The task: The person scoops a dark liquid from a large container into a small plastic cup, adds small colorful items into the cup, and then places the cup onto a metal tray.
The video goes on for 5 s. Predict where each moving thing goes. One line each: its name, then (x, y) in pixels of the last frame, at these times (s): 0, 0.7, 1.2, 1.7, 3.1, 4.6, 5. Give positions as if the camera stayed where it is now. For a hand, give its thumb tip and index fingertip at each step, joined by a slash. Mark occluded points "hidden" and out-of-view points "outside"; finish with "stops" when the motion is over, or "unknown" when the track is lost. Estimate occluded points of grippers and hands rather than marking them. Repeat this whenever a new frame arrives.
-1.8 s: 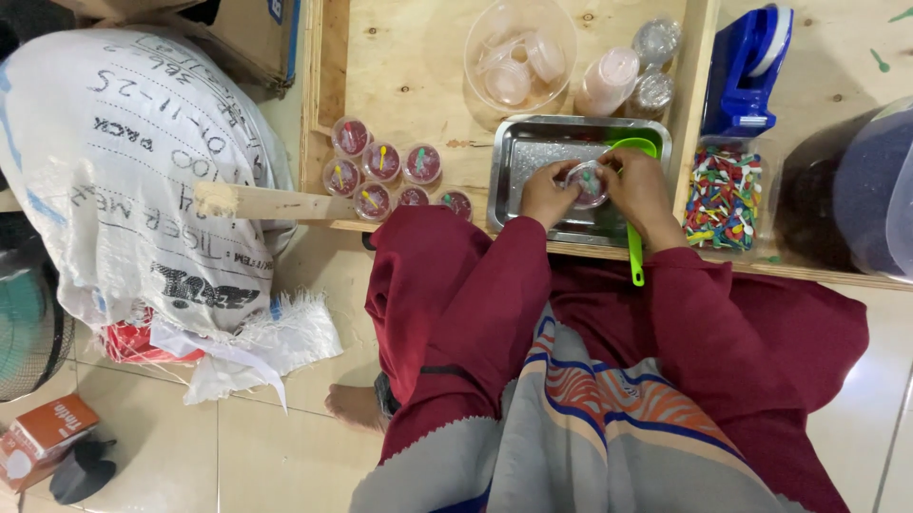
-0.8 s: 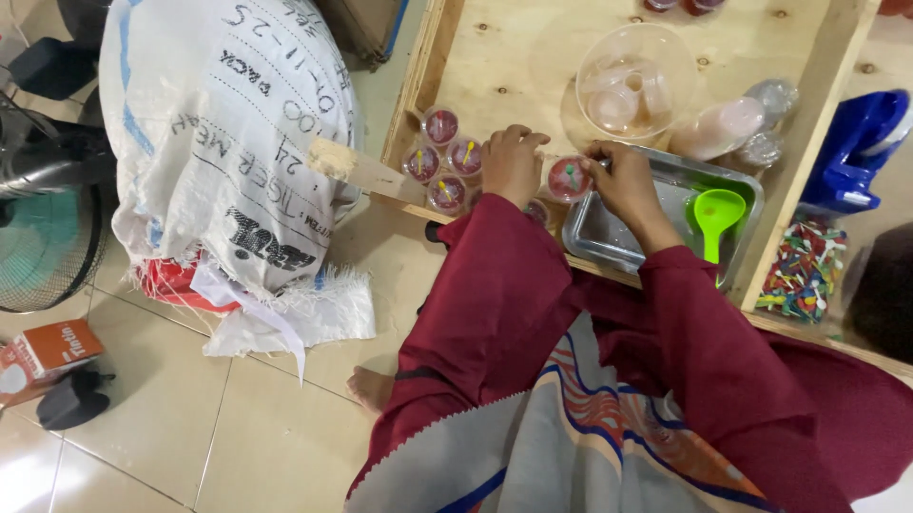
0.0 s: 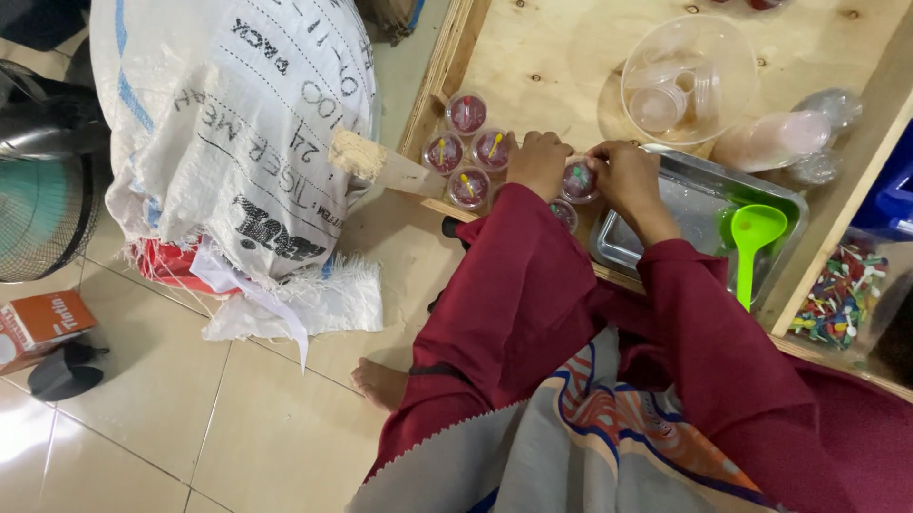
small clear plastic cup: hidden hidden hidden (826, 147) (766, 237) (886, 312) outside
green plastic ladle: (750, 248) (750, 248) (750, 248) (750, 248) (763, 277) outside outside
left hand: (558, 166)/(569, 158) (562, 164)/(577, 146) (669, 166)/(685, 145) (729, 198)/(748, 135) (779, 277)/(777, 199) outside/(905, 263) outside
right hand: (591, 161)/(587, 157) (594, 166)/(594, 154) (748, 164)/(768, 143) (797, 156)/(854, 116) (783, 298)/(800, 285) outside outside

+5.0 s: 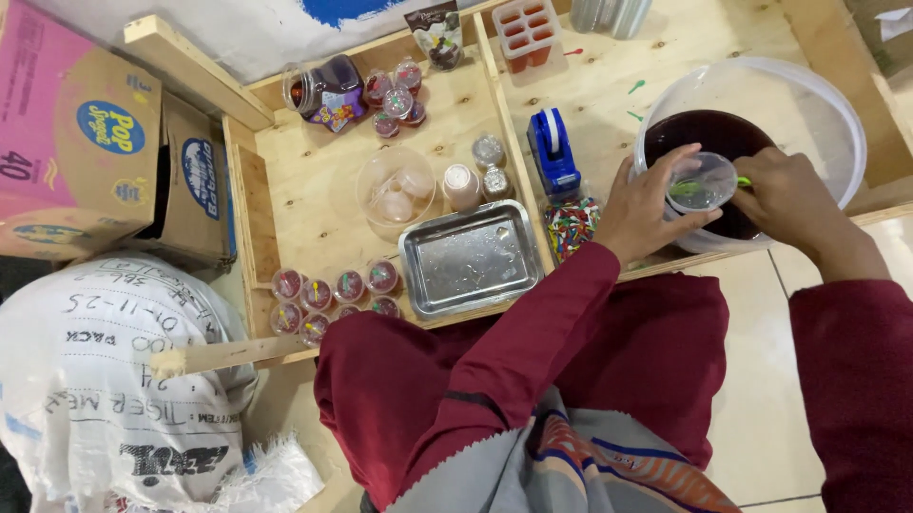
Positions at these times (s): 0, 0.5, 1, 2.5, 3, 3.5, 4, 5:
green plastic ladle: (713, 185) (725, 163) hidden (782, 160) (844, 160) (816, 177) (809, 172) (835, 166)
left hand: (718, 216)/(700, 147) (709, 218)/(694, 155) (708, 218)/(695, 153) (723, 215)/(699, 163) (721, 198)/(689, 149) stops
right hand: (725, 187)/(728, 186) (728, 177)/(719, 174) (700, 184)/(701, 182) (820, 154)/(803, 160) outside/(911, 169) outside/(878, 209) (847, 248)/(828, 239) outside/(899, 190)

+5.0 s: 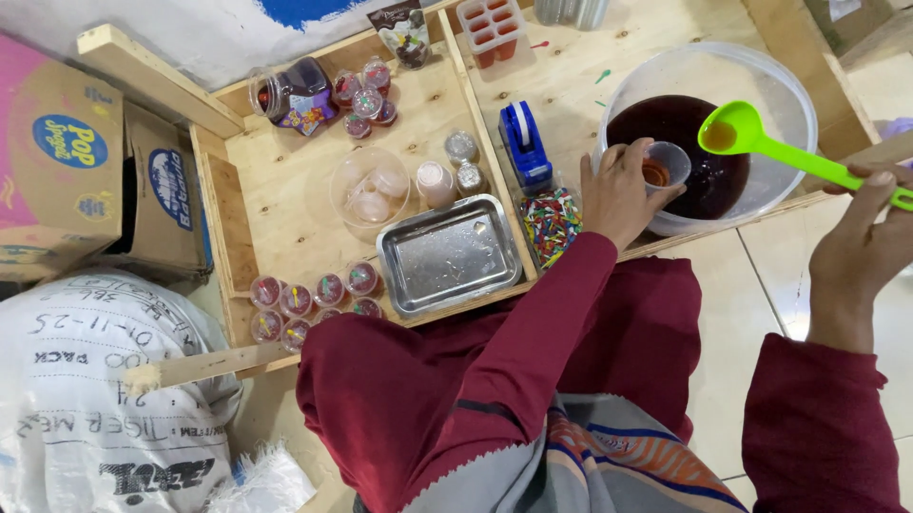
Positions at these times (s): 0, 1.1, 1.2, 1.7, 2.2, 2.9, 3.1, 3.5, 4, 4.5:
green plastic ladle: (787, 154) (755, 160) (750, 158) (747, 164) (783, 162) (731, 187) (753, 166) (731, 162) (773, 164) (772, 175)
right hand: (888, 175)/(851, 174) (804, 219)/(780, 218) (788, 190)/(772, 194) (795, 172)/(784, 176) (885, 213)/(845, 201) (761, 286)/(753, 269) (801, 240)/(778, 234) (760, 182)/(752, 184) (858, 183)/(836, 177) (873, 226)/(837, 214)

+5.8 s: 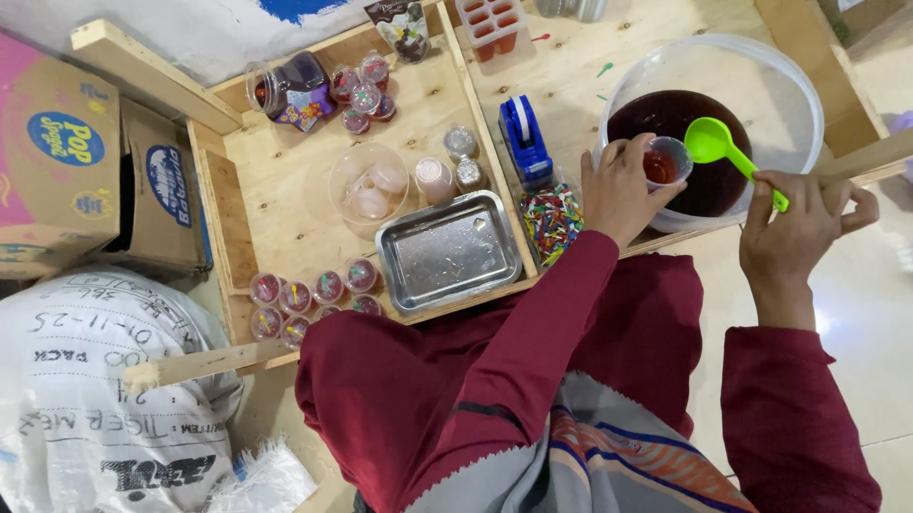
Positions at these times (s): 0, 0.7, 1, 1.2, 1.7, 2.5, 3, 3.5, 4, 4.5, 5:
green plastic ladle: (738, 158) (790, 156) (769, 167) (764, 172) (738, 177) (747, 166) (779, 161) (764, 171) (768, 155) (727, 168) (785, 161)
right hand: (769, 175)/(762, 181) (894, 193)/(857, 183) (869, 227)/(837, 216) (832, 252)/(814, 234) (781, 269)/(767, 259) (810, 182)/(784, 174) (887, 211)/(850, 196) (818, 279)/(809, 258) (816, 241)/(801, 227) (762, 182)/(754, 186) (884, 201)/(844, 191)

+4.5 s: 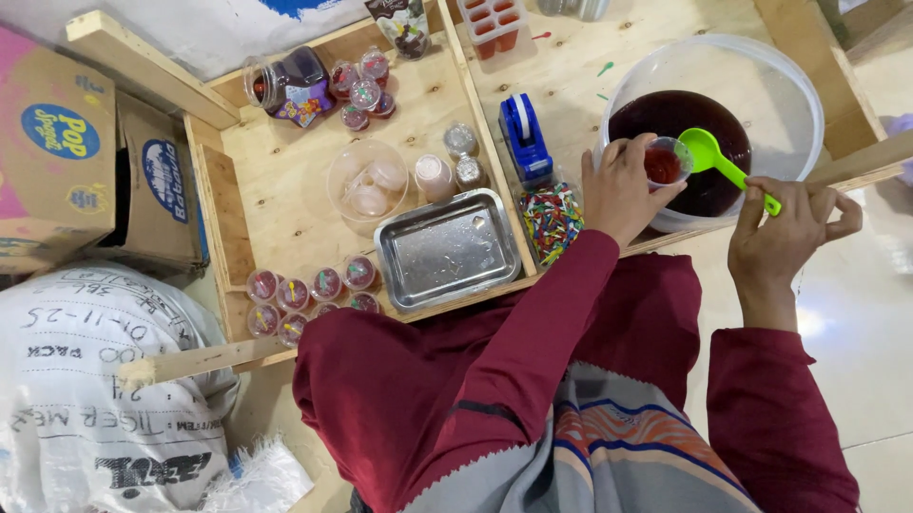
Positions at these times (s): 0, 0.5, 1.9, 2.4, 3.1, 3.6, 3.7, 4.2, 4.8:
green plastic ladle: (728, 168) (786, 161) (736, 157) (748, 167) (762, 173) (752, 177) (746, 177) (736, 156) (762, 162)
right hand: (762, 183)/(754, 186) (884, 202)/(844, 192) (775, 192)/(762, 196) (811, 189)/(785, 179) (838, 250)/(814, 231) (779, 301)/(770, 276) (777, 293)/(767, 270) (774, 189)/(761, 186) (838, 192)/(814, 178)

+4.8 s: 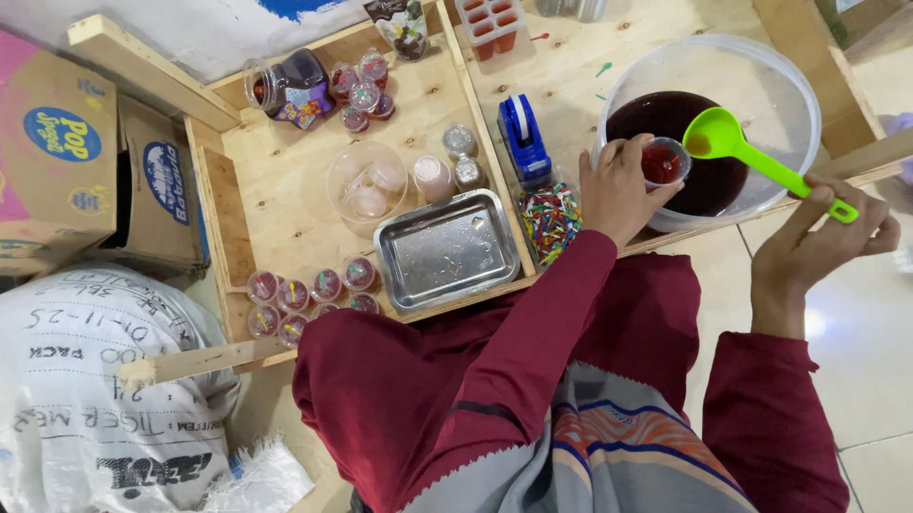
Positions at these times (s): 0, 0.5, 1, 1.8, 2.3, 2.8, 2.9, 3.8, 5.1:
small clear plastic cup: (663, 162) (662, 162) (665, 162) (475, 198) (449, 243) (461, 246) stops
green plastic ladle: (759, 161) (749, 178) (749, 178) (617, 205) (489, 250) (493, 259) (493, 259) (434, 251) (434, 251)
left hand: (681, 185)/(650, 140) (682, 186)/(650, 138) (686, 184)/(657, 137) (493, 211)/(459, 183) (463, 257)/(432, 231) (469, 261)/(442, 231) (469, 261)/(441, 231) (370, 232)/(371, 227) (333, 233)/(311, 220)
right hand: (835, 191)/(811, 177) (817, 248)/(789, 244) (812, 261)/(785, 249) (696, 248)/(679, 247) (520, 279)/(516, 267) (515, 305)/(513, 280) (513, 309)/(512, 282) (429, 235)/(424, 219) (369, 202)/(368, 193)

